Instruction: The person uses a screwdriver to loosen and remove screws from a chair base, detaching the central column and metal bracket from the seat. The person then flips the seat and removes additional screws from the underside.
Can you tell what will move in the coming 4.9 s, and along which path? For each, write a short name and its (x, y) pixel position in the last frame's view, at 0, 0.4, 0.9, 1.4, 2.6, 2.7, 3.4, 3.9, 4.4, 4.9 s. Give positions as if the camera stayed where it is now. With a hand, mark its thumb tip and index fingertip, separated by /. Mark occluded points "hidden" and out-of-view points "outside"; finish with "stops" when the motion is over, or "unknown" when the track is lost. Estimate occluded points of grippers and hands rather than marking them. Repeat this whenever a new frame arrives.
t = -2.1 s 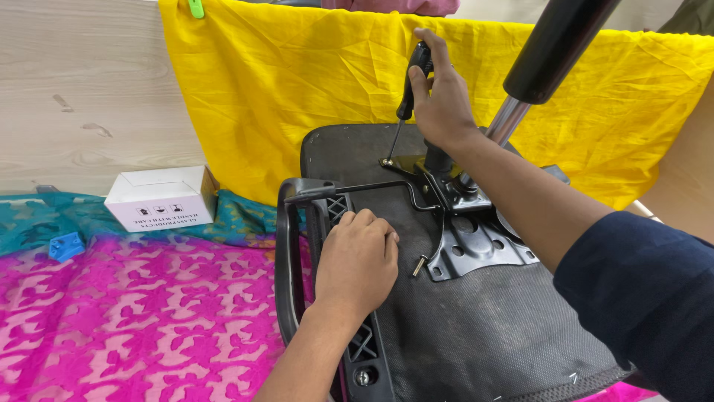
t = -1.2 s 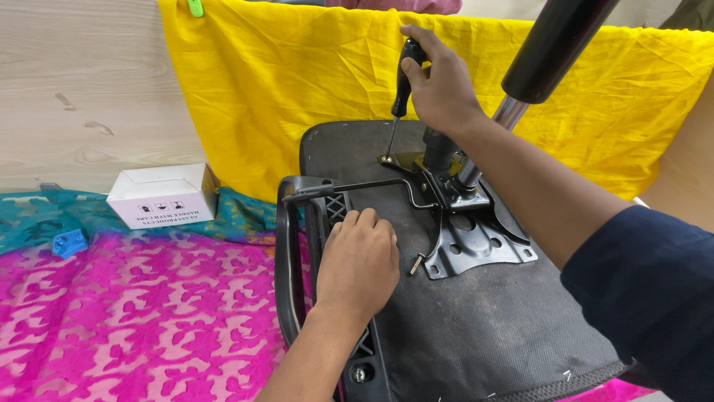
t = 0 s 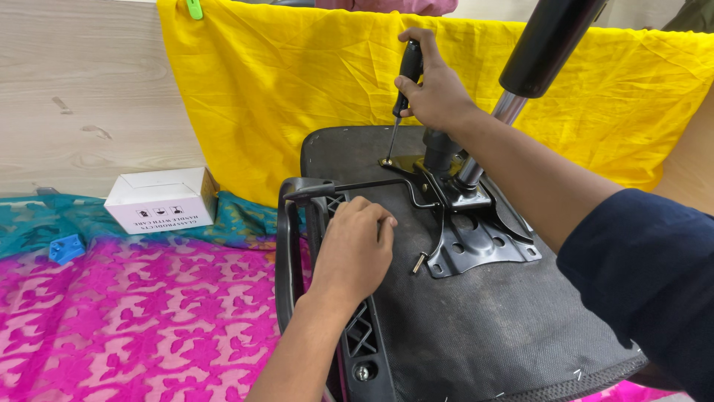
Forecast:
black-handled screwdriver: (403, 97) (397, 95) (402, 96) (400, 99) (376, 103) (378, 103) (402, 100) (403, 101) stops
left hand: (389, 221)/(391, 224) (369, 222)/(368, 210) (365, 225)/(362, 207) stops
right hand: (397, 84)/(404, 40) (389, 81)/(394, 41) (390, 72)/(401, 43) (404, 66)/(402, 45) (368, 52)/(363, 43) (375, 52)/(369, 51) (391, 42)/(396, 64) (396, 57)/(411, 61) (405, 63)/(418, 66) (406, 58)/(420, 66)

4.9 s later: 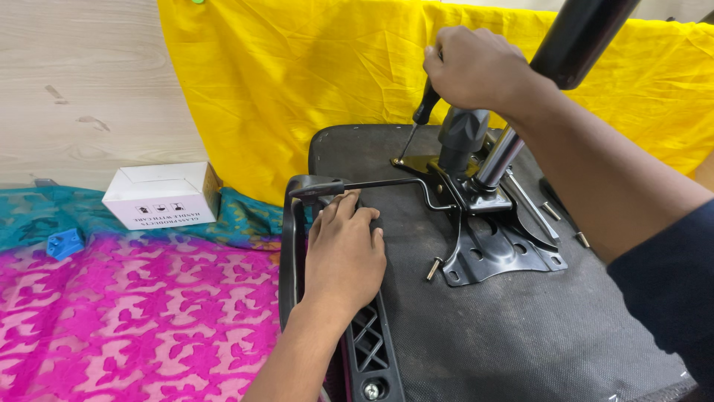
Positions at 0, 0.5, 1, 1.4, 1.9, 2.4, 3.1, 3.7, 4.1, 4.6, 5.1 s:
right hand: (429, 52)/(444, 62) (417, 57)/(434, 60) (413, 53)/(432, 62) (421, 56)/(443, 54) (420, 56)/(444, 35) (412, 57)/(437, 51) (418, 65)/(439, 71) (415, 72)/(433, 56) (412, 68)/(450, 84) (413, 60)/(457, 88) (409, 65)/(441, 52)

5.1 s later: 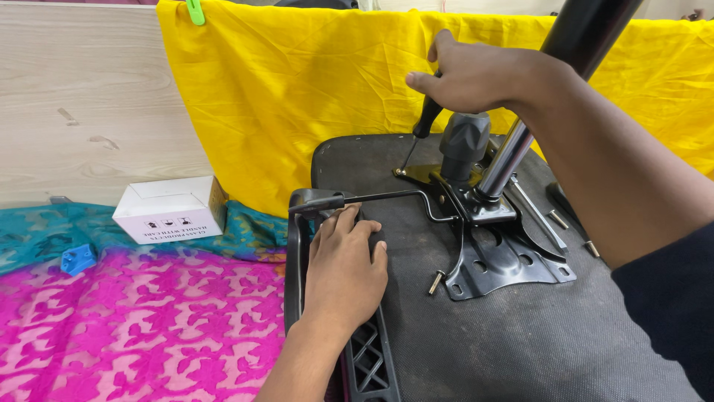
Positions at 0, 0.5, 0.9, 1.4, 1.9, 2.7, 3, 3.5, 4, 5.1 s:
left hand: (382, 245)/(374, 221) (379, 242)/(376, 225) (379, 243)/(376, 224) (379, 242)/(376, 223) (378, 242)/(376, 222) (377, 243)/(376, 222) (376, 243)/(375, 222) (373, 218)/(373, 213) (305, 176)/(357, 244) (306, 187)/(340, 214)
right hand: (409, 76)/(441, 61) (427, 85)/(442, 55) (421, 83)/(442, 84) (423, 77)/(447, 52) (428, 77)/(448, 57) (427, 65)/(445, 80) (439, 81)/(452, 65) (413, 82)/(430, 72) (426, 79)/(443, 63) (427, 78)/(445, 57)

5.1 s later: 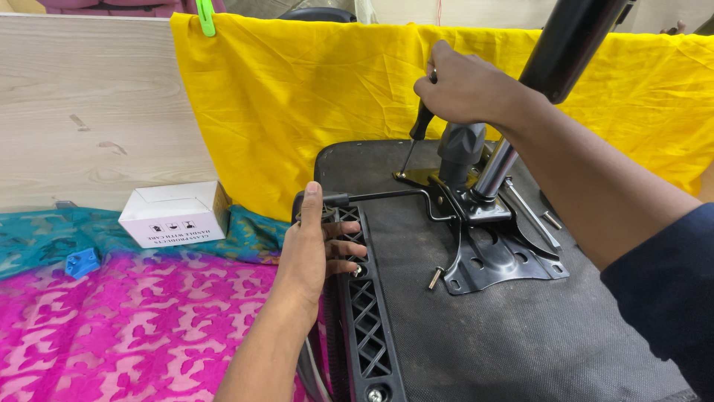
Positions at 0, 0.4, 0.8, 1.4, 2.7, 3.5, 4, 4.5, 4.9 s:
left hand: (311, 187)/(342, 215) (293, 187)/(335, 219) (289, 189)/(330, 240) (405, 213)/(399, 252) (406, 226)/(402, 252) (406, 227)/(403, 256) (401, 224)/(396, 251) (396, 218)/(392, 241) (395, 220)/(395, 246)
right hand: (425, 86)/(441, 66) (419, 82)/(439, 73) (415, 76)/(451, 95) (417, 85)/(444, 103) (416, 92)/(434, 67) (415, 91)/(442, 100) (414, 94)/(431, 64) (402, 103)/(420, 67) (410, 95)/(416, 74)

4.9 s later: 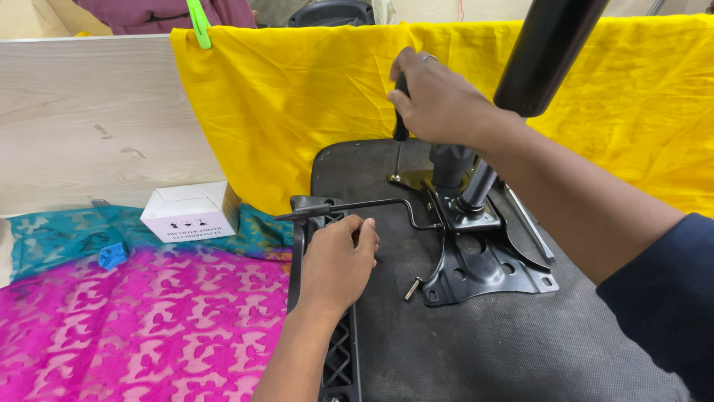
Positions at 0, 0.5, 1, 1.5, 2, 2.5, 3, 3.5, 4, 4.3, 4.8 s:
left hand: (372, 222)/(374, 247) (373, 219)/(373, 244) (377, 221)/(376, 245) (348, 217)/(350, 229) (328, 234)/(309, 242) (328, 231)/(311, 251) (331, 233)/(310, 238) (274, 221)/(255, 178) (318, 205)/(337, 179) (389, 186)/(394, 175) (394, 178)/(385, 182)
right hand: (391, 95)/(399, 74) (399, 96)/(415, 54) (396, 105)/(413, 59) (394, 101)/(408, 65) (395, 101)/(414, 66) (393, 104)/(410, 71) (387, 105)/(407, 45) (388, 97)/(396, 55) (393, 90)/(406, 64) (402, 96)/(406, 61) (398, 94)/(402, 50)

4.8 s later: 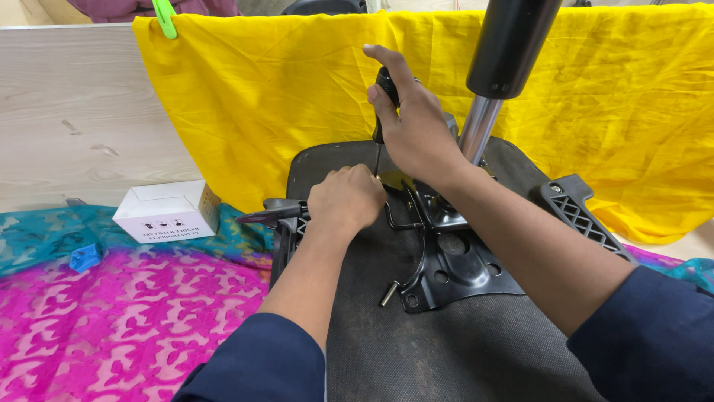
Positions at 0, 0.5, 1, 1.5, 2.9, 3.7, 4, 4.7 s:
left hand: (372, 179)/(364, 182) (371, 177)/(364, 193) (371, 179)/(364, 206) stops
right hand: (367, 91)/(370, 45) (376, 76)/(367, 47) (380, 79)/(379, 63) (388, 74)/(378, 65) (381, 70)/(367, 51) (377, 70)/(381, 71) (383, 70)/(382, 67) (382, 73)/(376, 60)

